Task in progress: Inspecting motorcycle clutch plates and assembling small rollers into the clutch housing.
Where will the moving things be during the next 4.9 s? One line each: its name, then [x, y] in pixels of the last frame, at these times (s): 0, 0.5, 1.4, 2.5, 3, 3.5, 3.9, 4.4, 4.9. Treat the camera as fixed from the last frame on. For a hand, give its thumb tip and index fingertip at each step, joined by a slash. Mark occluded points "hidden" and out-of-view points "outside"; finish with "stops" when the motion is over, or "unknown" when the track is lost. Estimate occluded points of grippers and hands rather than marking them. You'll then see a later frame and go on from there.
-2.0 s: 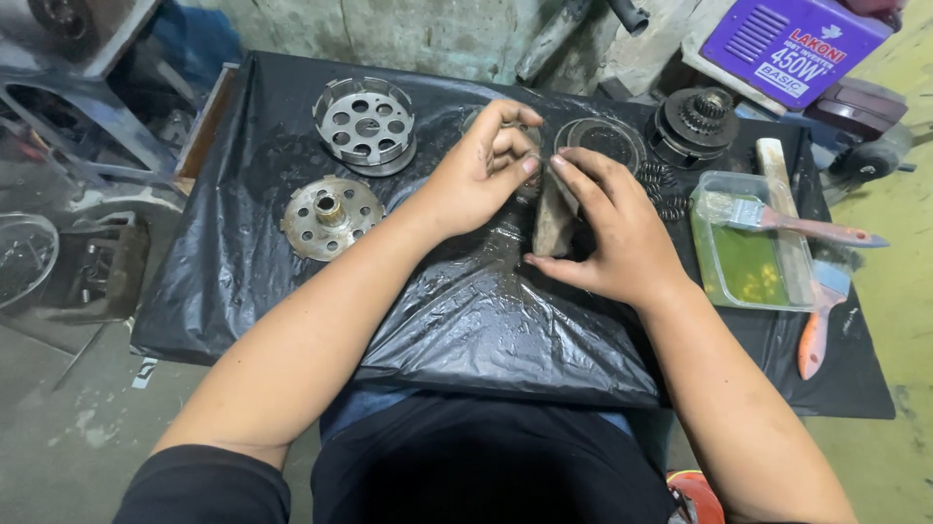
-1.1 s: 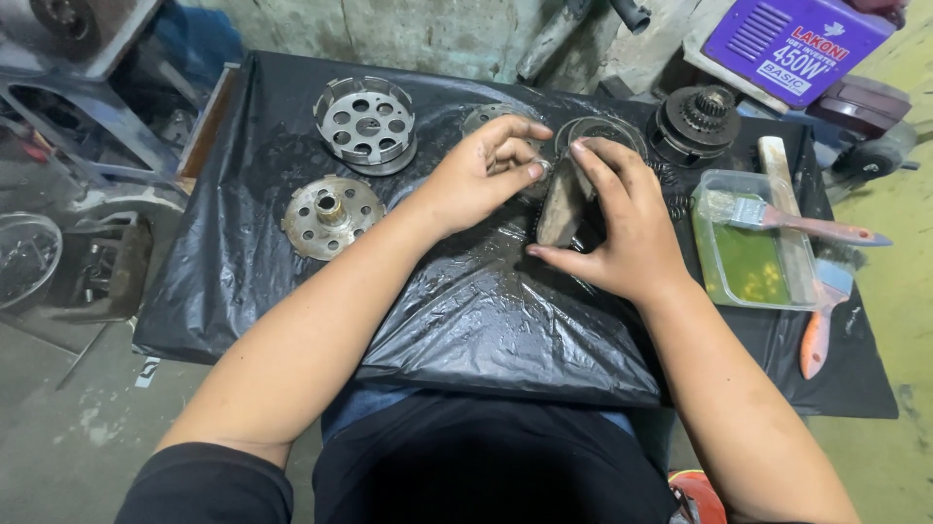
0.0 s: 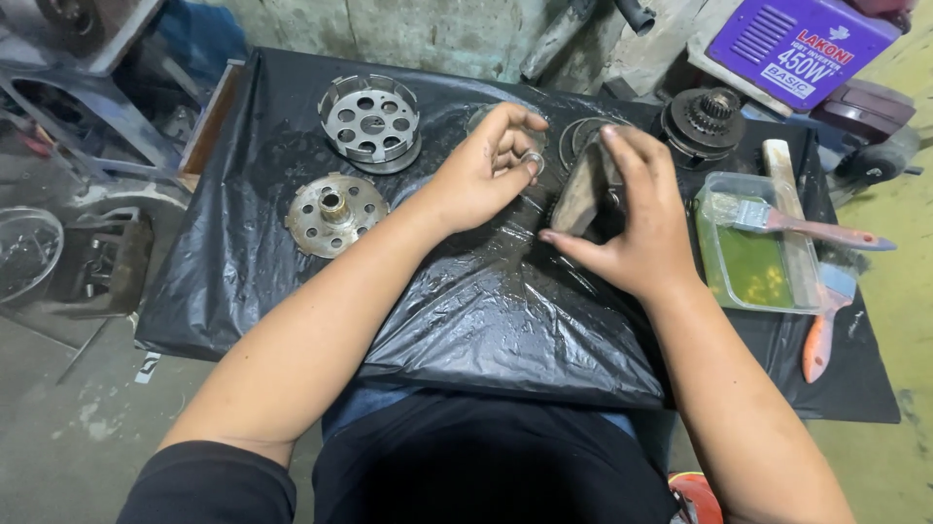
worn wooden scrub brush: [583, 188] [569, 195] [608, 168] [562, 202] [584, 188] [568, 198] [578, 192] [593, 178] [574, 193]
small metal coil spring: [532, 162] [545, 154] [553, 185] [540, 170] [540, 162] [553, 156] [556, 169] [553, 185] [547, 160]
left hand: [530, 167]/[541, 122] [548, 163]/[554, 141] [555, 193]/[562, 140] [545, 175]/[547, 126] [541, 172]/[553, 132] [548, 163]/[558, 142] [552, 179]/[559, 152] [551, 194]/[559, 171] [542, 164]/[558, 139]
right hand: [541, 234]/[603, 132] [535, 244]/[586, 141] [555, 206]/[646, 103] [535, 251]/[580, 142] [545, 237]/[613, 128] [539, 246]/[587, 144] [543, 236]/[600, 136] [552, 216]/[624, 118] [544, 241]/[596, 136]

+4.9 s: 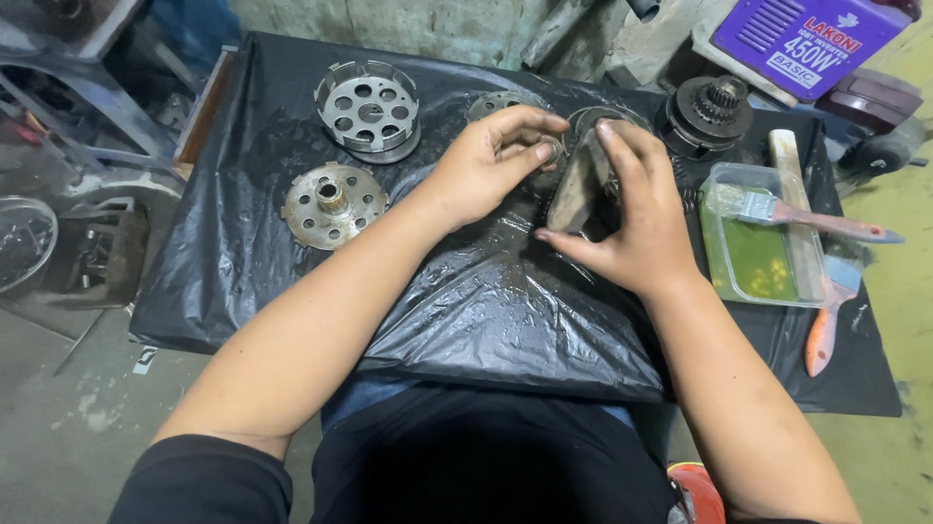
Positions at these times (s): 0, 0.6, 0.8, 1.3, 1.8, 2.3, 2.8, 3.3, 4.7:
worn wooden scrub brush: [577, 183] [567, 194] [584, 174] [566, 192] [560, 198] [592, 173] [583, 179] [601, 165] [575, 188]
left hand: [544, 154]/[561, 128] [546, 158]/[546, 131] [550, 177]/[554, 158] [543, 157]/[557, 133] [543, 148]/[558, 127] [549, 157]/[559, 120] [548, 154]/[556, 130] [547, 165]/[560, 140] [541, 163]/[553, 130]
right hand: [546, 233]/[601, 125] [540, 243]/[579, 139] [547, 222]/[610, 115] [537, 246]/[583, 135] [534, 251]/[575, 137] [551, 217]/[633, 103] [545, 226]/[615, 112] [556, 206]/[645, 96] [540, 242]/[597, 119]

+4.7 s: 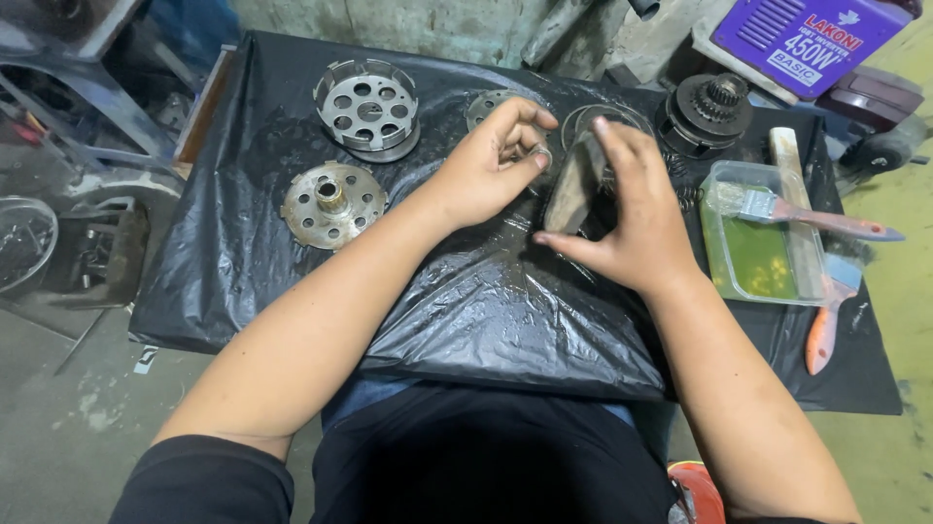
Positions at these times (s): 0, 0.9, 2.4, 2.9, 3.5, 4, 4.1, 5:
worn wooden scrub brush: [573, 186] [570, 187] [588, 167] [564, 190] [558, 198] [585, 174] [575, 183] [556, 199]
small metal coil spring: [539, 157] [547, 154] [546, 180] [545, 154] [540, 147] [547, 157] [541, 153] [537, 147]
left hand: [538, 162]/[551, 128] [547, 163]/[554, 131] [543, 180]/[571, 134] [543, 163]/[549, 144] [536, 152]/[546, 124] [545, 164]/[551, 143] [542, 162]/[547, 142] [532, 150]/[549, 112]
right hand: [539, 241]/[594, 117] [538, 242]/[591, 121] [547, 216]/[621, 101] [535, 245]/[582, 125] [535, 252]/[573, 135] [545, 221]/[618, 106] [541, 234]/[599, 117] [534, 256]/[566, 137]

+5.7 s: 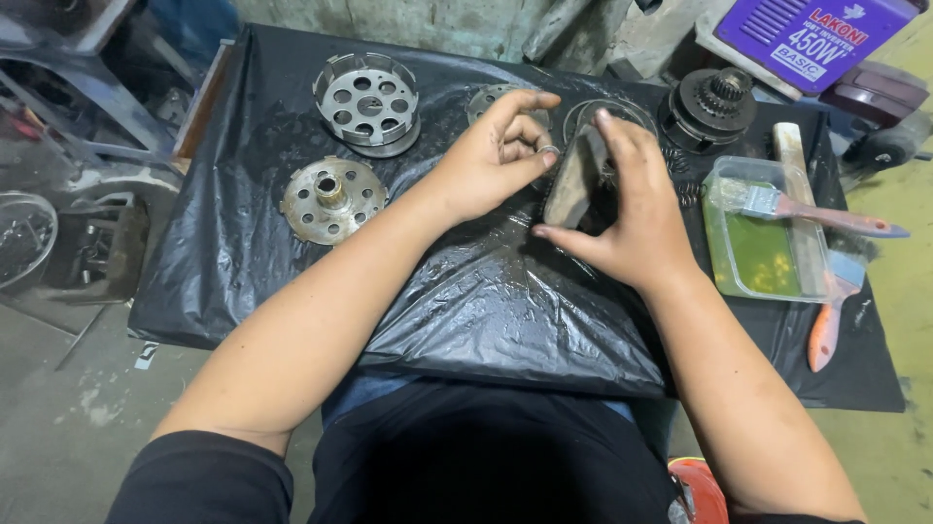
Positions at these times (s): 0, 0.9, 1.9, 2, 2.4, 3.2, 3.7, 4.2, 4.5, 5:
worn wooden scrub brush: [576, 180] [596, 165] [570, 185] [579, 180] [567, 187] [579, 179] [583, 176] [577, 179] [602, 160] [579, 178]
small metal coil spring: [547, 153] [552, 171] [550, 155] [553, 163] [545, 156] [550, 149] [556, 152] [551, 166] [555, 166] [553, 151]
left hand: [548, 162]/[554, 102] [550, 177]/[563, 128] [548, 162]/[556, 127] [550, 170]/[562, 134] [543, 163]/[556, 121] [546, 152]/[551, 136] [550, 162]/[560, 125] [545, 172]/[554, 137] [550, 172]/[560, 144] [551, 163]/[552, 131]
right hand: [539, 232]/[599, 113] [546, 210]/[634, 93] [539, 238]/[594, 120] [542, 229]/[605, 112] [536, 241]/[588, 120] [543, 231]/[604, 113] [544, 225]/[608, 108] [543, 229]/[597, 119] [557, 207]/[645, 92] [544, 231]/[601, 113]

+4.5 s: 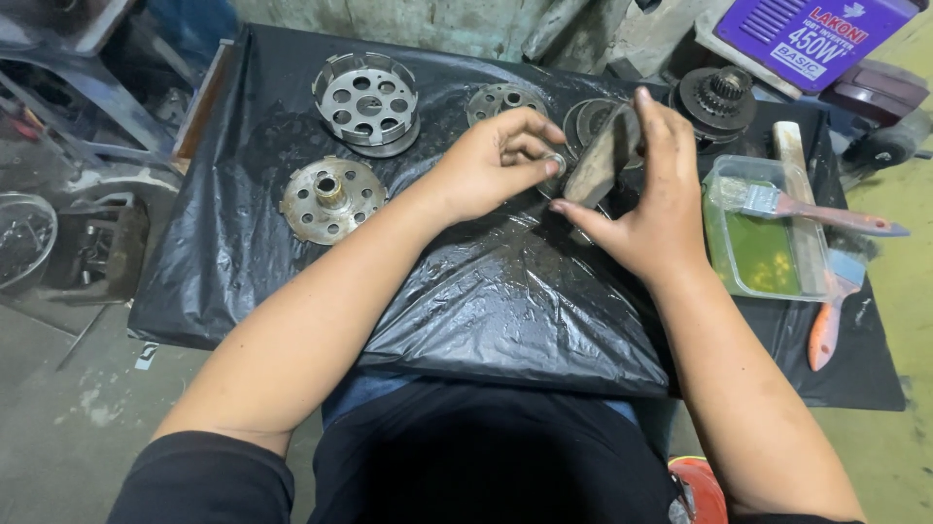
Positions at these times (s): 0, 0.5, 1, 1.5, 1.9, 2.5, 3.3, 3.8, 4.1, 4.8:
worn wooden scrub brush: [601, 159] [577, 177] [578, 177] [575, 180] [568, 184] [576, 178] [589, 167] [595, 165] [577, 181] [594, 167]
small metal coil spring: [554, 164] [551, 149] [552, 143] [550, 145] [548, 143] [554, 158] [556, 157] [560, 166] [550, 155] [559, 166]
left hand: [549, 170]/[559, 143] [550, 162]/[550, 129] [545, 150]/[558, 132] [539, 154]/[565, 130] [542, 152]/[556, 112] [544, 171]/[570, 126] [547, 176]/[581, 112] [549, 182]/[589, 120] [542, 174]/[576, 111] [549, 185]/[590, 124]
right hand: [555, 206]/[644, 90] [542, 230]/[599, 112] [544, 230]/[605, 113] [540, 233]/[595, 114] [537, 237]/[588, 117] [544, 227]/[605, 106] [559, 209]/[633, 95] [562, 205]/[643, 92] [548, 229]/[607, 110] [560, 207]/[642, 92]

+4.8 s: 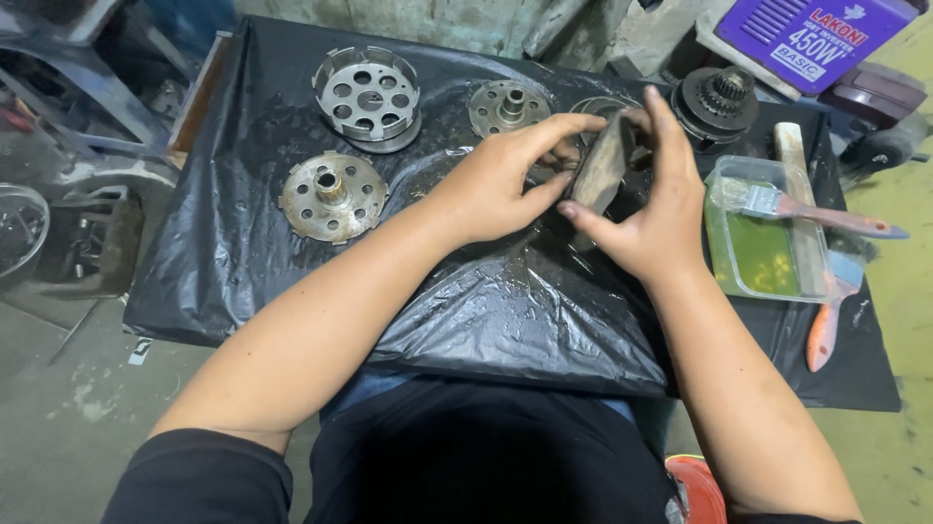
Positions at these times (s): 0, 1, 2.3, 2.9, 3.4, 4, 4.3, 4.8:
worn wooden scrub brush: [601, 166] [598, 169] [587, 179] [608, 165] [608, 163] [585, 188] [601, 170] [600, 171]
left hand: [555, 184]/[597, 122] [554, 181]/[599, 124] [547, 179]/[594, 120] [554, 190]/[598, 128] [557, 187]/[598, 128] [554, 171]/[583, 109] [559, 178]/[593, 118] [556, 175]/[590, 114]
right hand: [564, 205]/[651, 91] [561, 210]/[666, 89] [547, 225]/[630, 99] [567, 200]/[662, 90] [567, 205]/[656, 93] [557, 241]/[617, 114] [565, 213]/[655, 95] [564, 218]/[653, 94]

